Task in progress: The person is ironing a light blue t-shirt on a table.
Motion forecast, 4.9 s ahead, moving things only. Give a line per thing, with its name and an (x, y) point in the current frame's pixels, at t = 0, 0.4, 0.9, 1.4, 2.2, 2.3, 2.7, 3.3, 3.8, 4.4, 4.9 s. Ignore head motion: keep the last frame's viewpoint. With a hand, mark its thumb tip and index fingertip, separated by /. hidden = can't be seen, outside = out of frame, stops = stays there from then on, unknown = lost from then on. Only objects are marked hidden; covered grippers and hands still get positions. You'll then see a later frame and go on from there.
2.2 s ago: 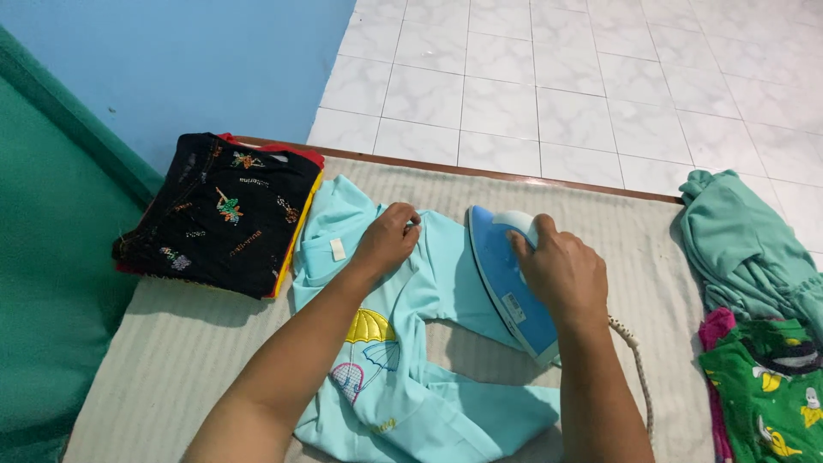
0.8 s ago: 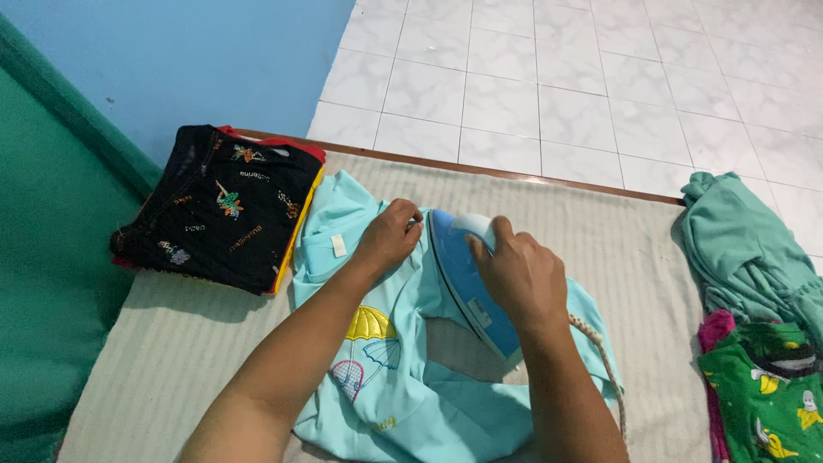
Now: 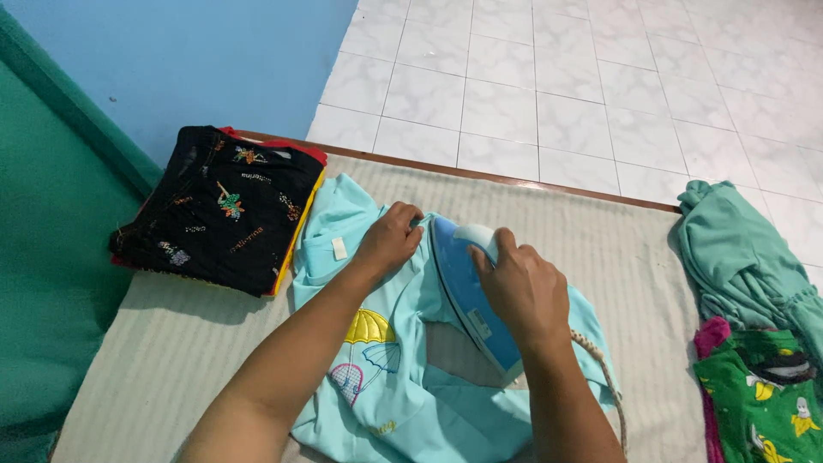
blue and white clothes iron: (475, 293) (472, 274) (474, 293) (472, 293) (472, 287) (478, 298) (473, 285) (487, 311) (486, 278) (498, 294) (502, 303)
right hand: (473, 253)/(501, 250) (472, 231)/(497, 231) (470, 250)/(498, 249) (471, 251)/(499, 248) (473, 243)/(499, 242) (475, 257)/(502, 255) (472, 242)/(499, 243) (482, 273)/(509, 267) (486, 232)/(512, 236) (497, 251)/(525, 253) (501, 261)/(527, 261)

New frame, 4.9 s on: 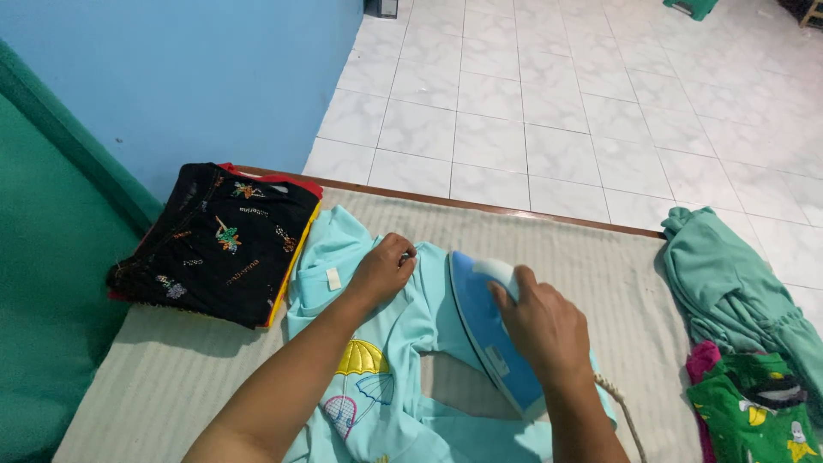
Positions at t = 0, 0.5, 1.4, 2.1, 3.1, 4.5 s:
blue and white clothes iron: (496, 328) (497, 306) (470, 297) (474, 322) (469, 306) (471, 336)
right hand: (494, 287)/(520, 285) (497, 263)/(521, 267) (467, 254)/(492, 252) (470, 280)/(497, 280) (465, 261)/(491, 260) (466, 299)/(494, 296)

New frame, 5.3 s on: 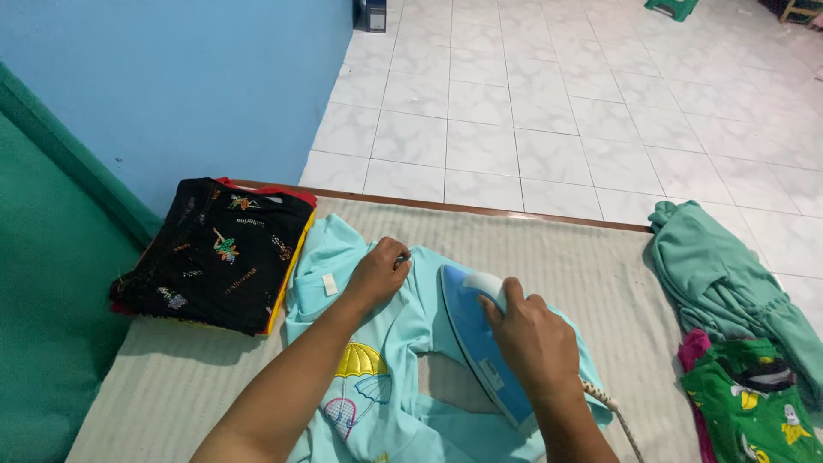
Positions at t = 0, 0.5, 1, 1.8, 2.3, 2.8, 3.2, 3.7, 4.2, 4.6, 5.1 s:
blue and white clothes iron: (489, 341) (491, 310) (500, 335) (562, 324) (515, 309) (524, 311) (487, 297) (493, 315) (487, 322) (492, 310) (490, 306)
left hand: (409, 263)/(407, 256) (408, 262)/(405, 256) (411, 265)/(409, 259) (408, 275)/(406, 263) (395, 266)/(390, 250) (398, 268)/(392, 252) (397, 268)/(393, 253) (399, 268)/(393, 253) (399, 267)/(386, 261) (400, 266)/(391, 263) (399, 268)/(389, 255)
right hand: (483, 302)/(510, 298) (487, 265)/(512, 265) (493, 291)/(522, 287) (552, 295)/(556, 265) (503, 283)/(513, 257) (513, 278)/(526, 257) (474, 263)/(494, 251) (474, 281)/(502, 272) (470, 295)/(490, 271) (474, 272)/(501, 262) (471, 277)/(494, 259)

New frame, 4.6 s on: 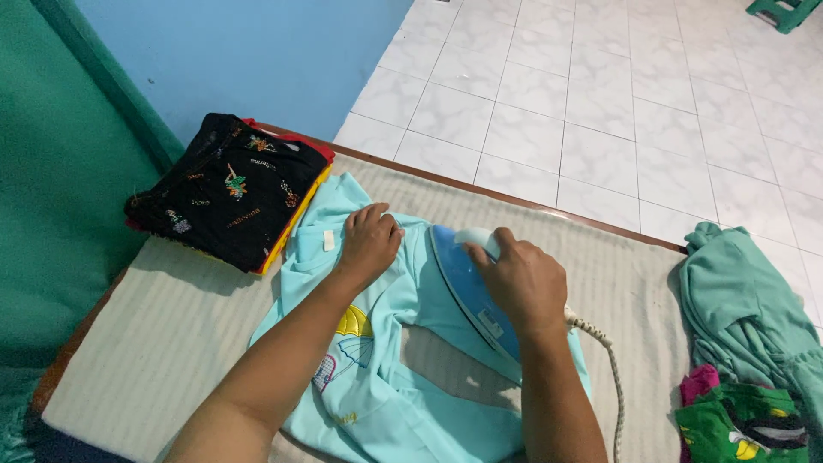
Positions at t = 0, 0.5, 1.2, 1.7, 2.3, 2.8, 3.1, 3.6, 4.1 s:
blue and white clothes iron: (478, 289) (477, 286) (473, 280) (473, 289) (472, 310) (468, 285) (471, 312) (468, 286) (472, 310)
right hand: (468, 249)/(498, 245) (464, 253)/(492, 241) (465, 240)/(494, 234) (461, 251)/(491, 245) (463, 273)/(493, 267) (458, 244)/(490, 239) (462, 274)/(491, 267) (457, 245)/(488, 242) (461, 272)/(492, 268)

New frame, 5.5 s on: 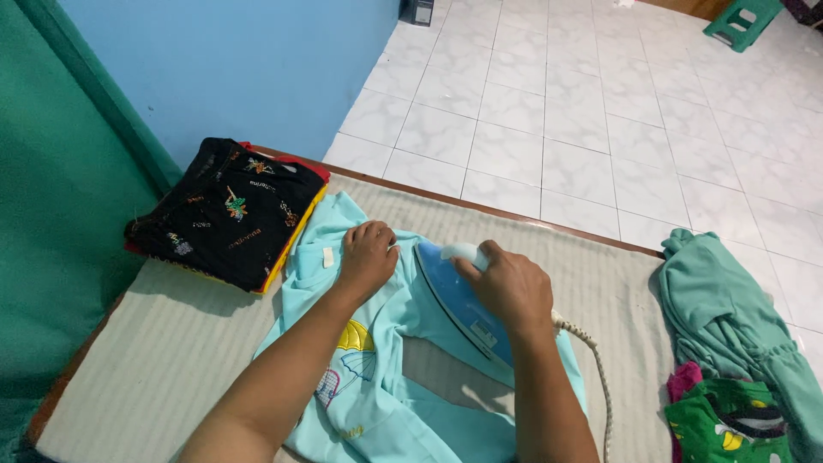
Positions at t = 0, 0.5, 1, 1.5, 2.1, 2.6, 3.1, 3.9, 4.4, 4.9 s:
blue and white clothes iron: (464, 298) (465, 314) (468, 312) (463, 303) (465, 319) (464, 295) (466, 316) (465, 316) (464, 294) (465, 314)
right hand: (454, 261)/(482, 258) (454, 278)/(484, 273) (456, 274)/(486, 270) (454, 266)/(484, 260) (453, 283)/(484, 278) (453, 255)/(484, 252) (453, 281)/(486, 278) (453, 279)/(485, 276) (455, 256)/(487, 253) (452, 278)/(485, 277)

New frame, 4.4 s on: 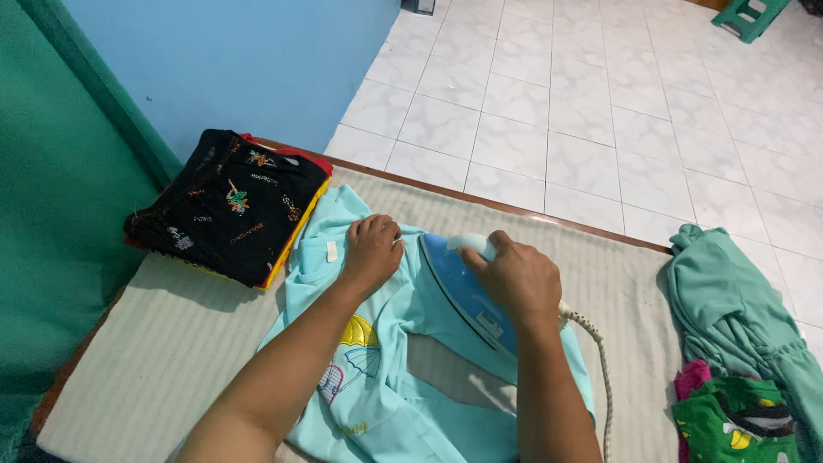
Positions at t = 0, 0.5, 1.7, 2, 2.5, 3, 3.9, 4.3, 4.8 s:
blue and white clothes iron: (469, 291) (470, 311) (472, 309) (475, 292) (476, 313) (477, 295) (477, 292) (478, 315) (482, 297)
right hand: (461, 252)/(493, 249) (458, 275)/(491, 274) (460, 272)/(494, 270) (466, 254)/(501, 254) (463, 276)/(499, 276) (466, 259)/(498, 260) (464, 255)/(499, 255) (464, 282)/(498, 279) (471, 258)/(504, 255)

